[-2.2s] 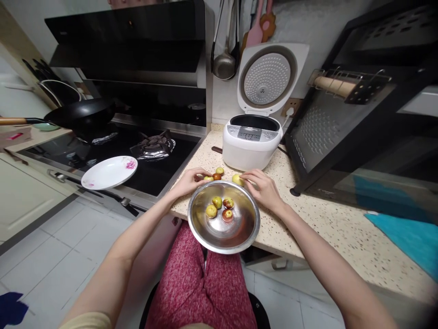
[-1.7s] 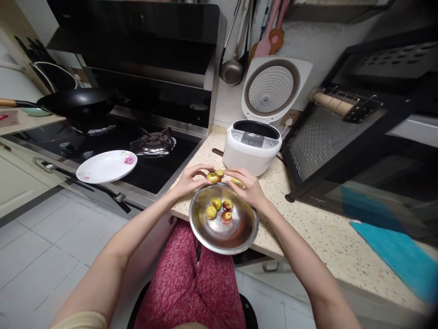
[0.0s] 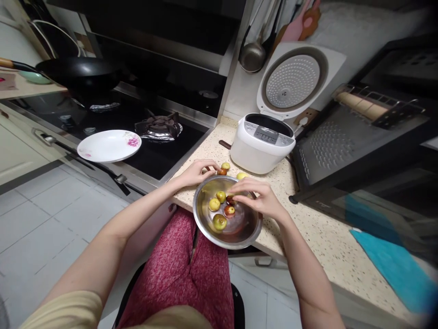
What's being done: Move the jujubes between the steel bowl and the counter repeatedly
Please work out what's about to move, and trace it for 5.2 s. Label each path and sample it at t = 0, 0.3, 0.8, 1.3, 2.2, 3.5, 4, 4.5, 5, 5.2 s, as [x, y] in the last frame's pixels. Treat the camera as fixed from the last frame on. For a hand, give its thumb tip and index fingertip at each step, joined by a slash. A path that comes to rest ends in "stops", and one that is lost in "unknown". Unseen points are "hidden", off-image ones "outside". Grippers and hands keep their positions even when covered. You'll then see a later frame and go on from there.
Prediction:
red jujube: hidden hidden hidden hidden [220, 184] [225, 209] stops
left hand: [219, 171]/[221, 174] [219, 184]/[221, 182] [216, 187]/[215, 187] [209, 190]/[214, 186] [216, 190]/[223, 179] [215, 182]/[227, 176] [216, 180]/[230, 173] [216, 178]/[224, 171] [216, 175]/[223, 168] [213, 172]/[222, 165]
right hand: [233, 199]/[228, 194] [243, 181]/[240, 181] [248, 175]/[245, 177] [241, 178]/[238, 179] [227, 191]/[216, 177] [225, 214]/[218, 207] [223, 215]/[220, 208] [233, 187]/[230, 189] [235, 182]/[232, 183] [235, 180]/[232, 175]

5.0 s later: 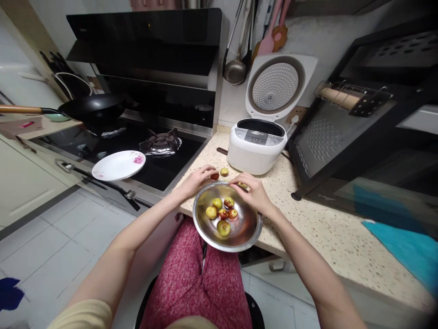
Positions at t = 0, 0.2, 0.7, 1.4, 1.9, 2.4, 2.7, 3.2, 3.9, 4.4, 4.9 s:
red jujube: [215, 176] [214, 173] [220, 184] [223, 193] [223, 203] stops
yellow-green jujube: hidden hidden hidden hidden hidden hidden hidden hidden [214, 173] [212, 205] [207, 215]
left hand: [214, 181]/[221, 174] [210, 178]/[217, 171] [212, 191]/[222, 189] [211, 183]/[219, 178] [214, 188]/[224, 181] [216, 191]/[229, 181] [216, 188]/[227, 182] [218, 185]/[225, 181] [213, 178]/[216, 170] [210, 209]/[219, 203] [209, 207]/[218, 203]
right hand: [230, 185]/[228, 187] [231, 183]/[228, 179] [223, 193]/[219, 177] [225, 197]/[217, 189] [223, 207]/[216, 200] [234, 182]/[228, 181] [239, 178]/[232, 177] [233, 181]/[228, 180] [243, 188]/[238, 191] [244, 190]/[235, 188] [245, 185]/[242, 177]

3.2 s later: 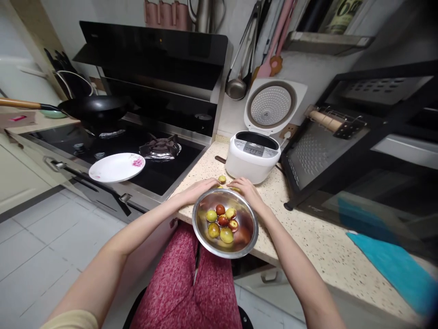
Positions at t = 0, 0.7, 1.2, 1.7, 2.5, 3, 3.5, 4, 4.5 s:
yellow-green jujube: hidden [213, 180] [211, 211] [205, 221] stops
pale yellow jujube: hidden hidden hidden [241, 187] [228, 203] [230, 207] stops
small green-brown jujube: [222, 179] [222, 179] [222, 179] [222, 179] [222, 179] [222, 179] [222, 179] [223, 179] [212, 205]
left hand: [217, 192]/[223, 189] [212, 185]/[216, 177] [209, 214]/[218, 209] [209, 213]/[217, 209] [212, 186]/[213, 189] [211, 186]/[213, 188] [207, 181]/[214, 180] [205, 180]/[211, 180] [203, 179]/[209, 180]
right hand: [230, 189]/[225, 187] [240, 196]/[236, 199] [240, 198]/[232, 196] [242, 193]/[240, 185] [233, 206]/[227, 202] [232, 202]/[226, 198] [232, 184]/[224, 180] [223, 181]/[222, 180] [212, 208]/[207, 205]

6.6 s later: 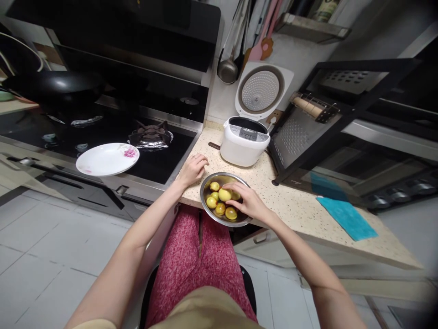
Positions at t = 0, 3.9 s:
right hand: [225, 201]/[221, 189] [240, 223]/[238, 224]

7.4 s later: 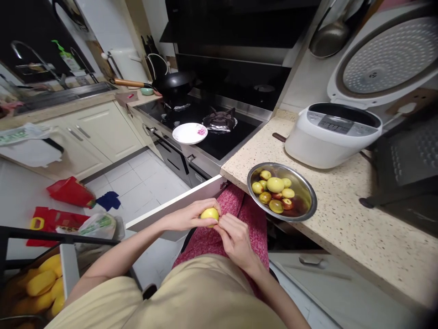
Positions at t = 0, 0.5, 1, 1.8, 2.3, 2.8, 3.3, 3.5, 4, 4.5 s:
round bright yellow fruit: [209, 216] [218, 218] [295, 178] [263, 128] [214, 159] [192, 180] [188, 184] [187, 188] [186, 187] [189, 183]
left hand: [219, 221]/[221, 218] [227, 224]/[228, 222] [313, 186]/[307, 185] [273, 117]/[270, 127] [222, 162]/[218, 157] [199, 182]/[193, 178] [195, 183]/[189, 184] [194, 186]/[188, 186] [193, 188]/[187, 187] [194, 183]/[190, 183]
right hand: [217, 223]/[219, 237] [224, 226]/[226, 242] [304, 190]/[307, 208] [332, 144]/[331, 161] [342, 201]/[341, 215] [331, 205]/[332, 216] [328, 202]/[333, 215] [329, 203]/[334, 217] [330, 208]/[328, 217] [328, 206]/[325, 220]

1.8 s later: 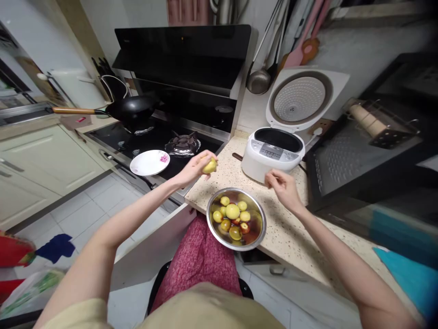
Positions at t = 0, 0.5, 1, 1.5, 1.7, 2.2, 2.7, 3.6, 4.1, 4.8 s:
round bright yellow fruit: [209, 166] [175, 192] [154, 216] [150, 221] [150, 224] [149, 224] [152, 220] [17, 323] outside outside
left hand: [214, 159]/[216, 164] [182, 194]/[179, 188] [162, 217]/[157, 212] [158, 220]/[152, 219] [158, 222]/[152, 221] [156, 223]/[152, 222] [157, 218]/[153, 218] [35, 287]/[27, 318] outside outside
right hand: [264, 176]/[268, 188] [285, 216]/[288, 227] [280, 220]/[284, 228] [277, 217]/[284, 227] [278, 218]/[285, 229] [279, 222]/[281, 230] [278, 220]/[278, 232] [276, 215]/[282, 228] [238, 176]/[239, 186] outside

